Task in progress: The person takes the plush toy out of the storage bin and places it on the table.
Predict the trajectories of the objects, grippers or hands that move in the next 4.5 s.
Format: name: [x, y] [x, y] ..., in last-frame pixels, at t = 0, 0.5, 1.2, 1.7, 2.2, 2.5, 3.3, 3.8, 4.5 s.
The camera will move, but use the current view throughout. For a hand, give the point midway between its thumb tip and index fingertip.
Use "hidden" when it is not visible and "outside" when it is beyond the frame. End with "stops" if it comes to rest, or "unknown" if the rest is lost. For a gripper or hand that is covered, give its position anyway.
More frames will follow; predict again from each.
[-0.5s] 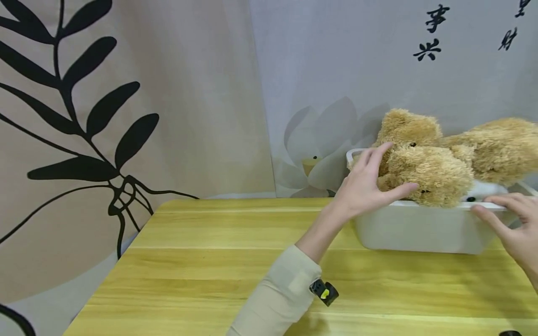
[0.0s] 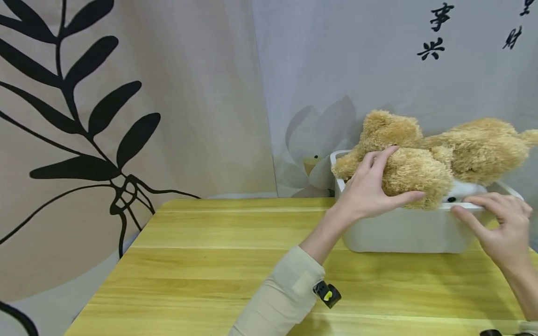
tan teddy bear: [412, 177] [400, 177] [400, 180] [400, 170] [353, 143] [335, 130] [290, 129] [282, 157] [279, 192]
white plastic storage bin: [418, 217] [404, 218] [405, 219] [406, 216] [402, 217] [403, 217] [410, 219] stops
left hand: [405, 168] [399, 171] [396, 178] [387, 163] [338, 131] [314, 120] [257, 111] [255, 129] [264, 156]
right hand: [451, 205] [437, 207] [436, 204] [434, 205] [436, 206] [437, 208] stops

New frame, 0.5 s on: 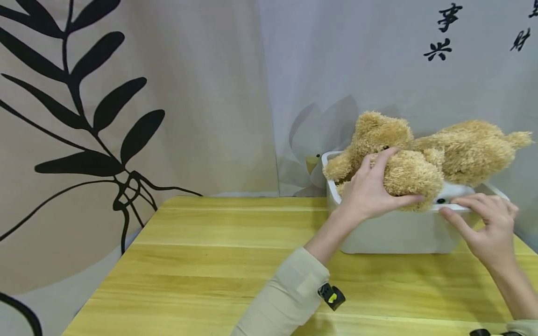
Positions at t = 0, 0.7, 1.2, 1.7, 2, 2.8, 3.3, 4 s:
tan teddy bear: [408, 177] [409, 180] [411, 169] [369, 139] [355, 124] [304, 124] [290, 154] [284, 191]
left hand: [405, 171] [401, 179] [394, 163] [346, 130] [322, 118] [265, 109] [260, 127] [268, 155]

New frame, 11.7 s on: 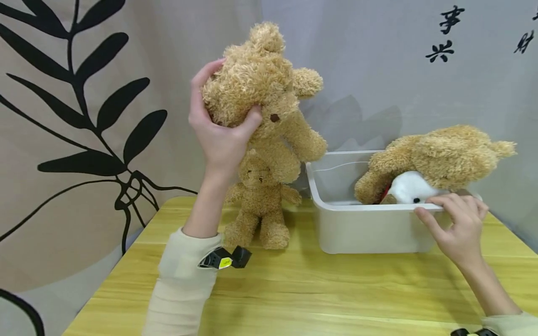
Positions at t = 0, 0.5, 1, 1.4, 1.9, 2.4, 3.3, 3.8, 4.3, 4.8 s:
tan teddy bear with brown nose: [267, 103] [208, 107] [177, 121] [172, 150] [175, 185] [186, 204] [185, 201] [192, 203] stops
left hand: [234, 85] [171, 92] [144, 101] [148, 122] [161, 148] [178, 172] [181, 169] [183, 168] [176, 167] [177, 167]

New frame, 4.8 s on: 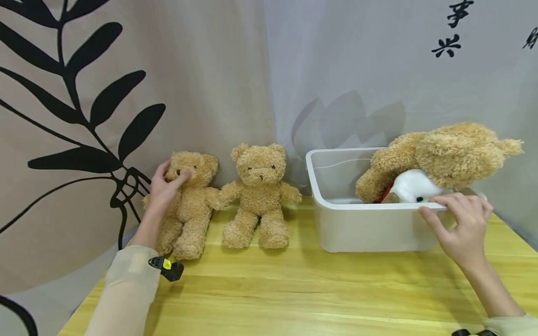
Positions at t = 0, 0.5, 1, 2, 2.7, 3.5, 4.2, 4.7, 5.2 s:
tan teddy bear: [435, 156] [435, 156] [435, 156] [435, 156] [435, 156] [435, 156] [444, 156] [411, 149] [409, 159]
left hand: [174, 164] [175, 156] [197, 148] [278, 155] [331, 160] [409, 150] [423, 139] [380, 127] [395, 139]

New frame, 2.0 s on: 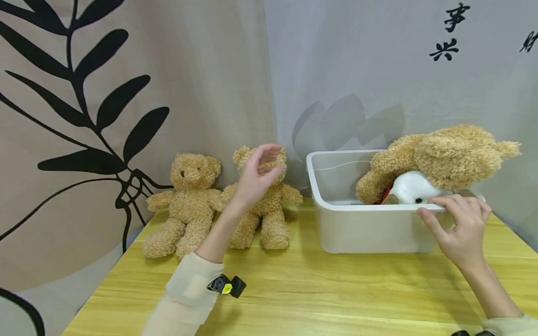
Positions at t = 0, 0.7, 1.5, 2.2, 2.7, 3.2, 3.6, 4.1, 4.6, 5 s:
tan teddy bear: [435, 158] [435, 158] [435, 158] [442, 158] [409, 151] [407, 160] [408, 159] [409, 162] [400, 147] [389, 133]
left hand: [279, 157] [330, 161] [407, 152] [421, 141] [378, 129] [393, 141] [409, 151] [399, 158] [386, 145] [366, 137]

